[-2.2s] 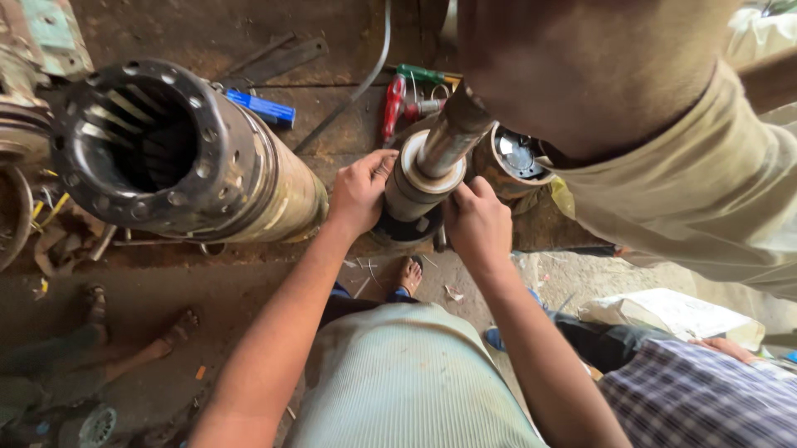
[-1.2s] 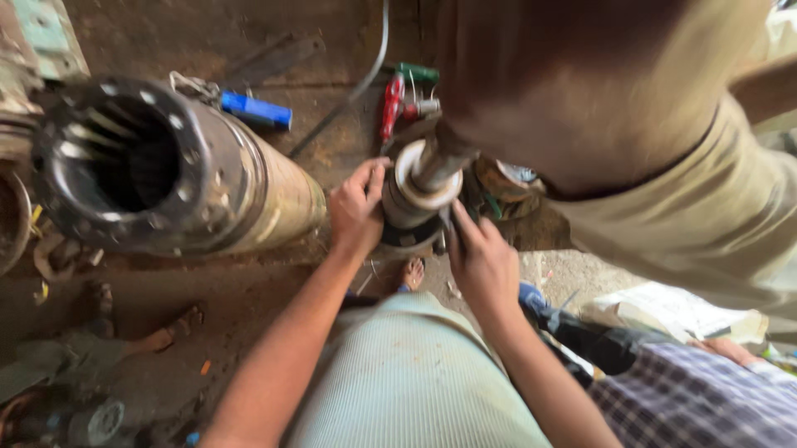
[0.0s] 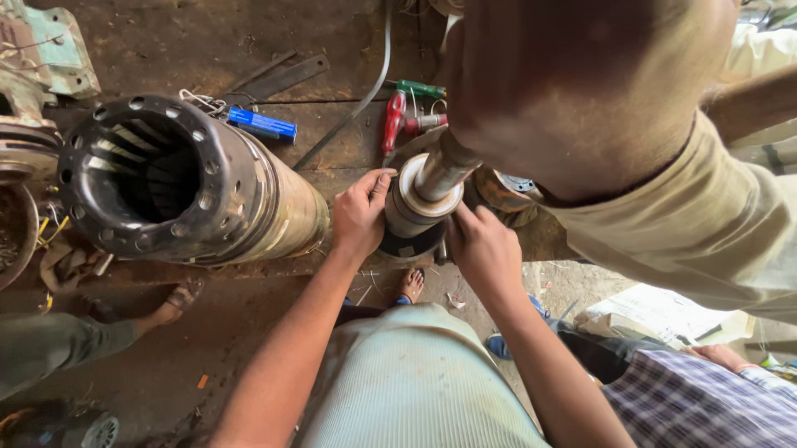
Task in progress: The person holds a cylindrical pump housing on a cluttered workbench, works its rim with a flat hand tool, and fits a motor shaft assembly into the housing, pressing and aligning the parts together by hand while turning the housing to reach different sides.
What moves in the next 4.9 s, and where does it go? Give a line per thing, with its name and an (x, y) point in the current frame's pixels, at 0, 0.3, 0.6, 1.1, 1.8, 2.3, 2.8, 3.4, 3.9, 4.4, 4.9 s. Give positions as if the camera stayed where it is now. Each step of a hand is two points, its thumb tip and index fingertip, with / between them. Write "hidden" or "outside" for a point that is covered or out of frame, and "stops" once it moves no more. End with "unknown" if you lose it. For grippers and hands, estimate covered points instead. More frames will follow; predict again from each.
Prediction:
flat metal hand tool: (455, 221) (456, 222) (454, 219) (456, 222) (451, 211) (456, 227) (452, 217) (455, 218) (457, 235) (478, 226) (458, 236)
left hand: (390, 165)/(396, 163) (393, 165)/(398, 164) (394, 164)/(398, 161) (396, 163)/(400, 161) (401, 164)/(406, 158) (402, 164)/(406, 157) (403, 160)/(406, 153) (405, 161)/(407, 156) (409, 162)/(412, 156) (379, 180)/(373, 165) (389, 168)/(391, 162)
right hand: (451, 228)/(456, 212) (451, 226)/(455, 212) (449, 224)/(453, 206) (452, 220)/(454, 198) (445, 215)/(451, 210) (448, 218)/(451, 203) (449, 222)/(452, 206) (449, 224)/(455, 211) (450, 229)/(455, 211) (476, 232)/(480, 209) (455, 240)/(459, 214)

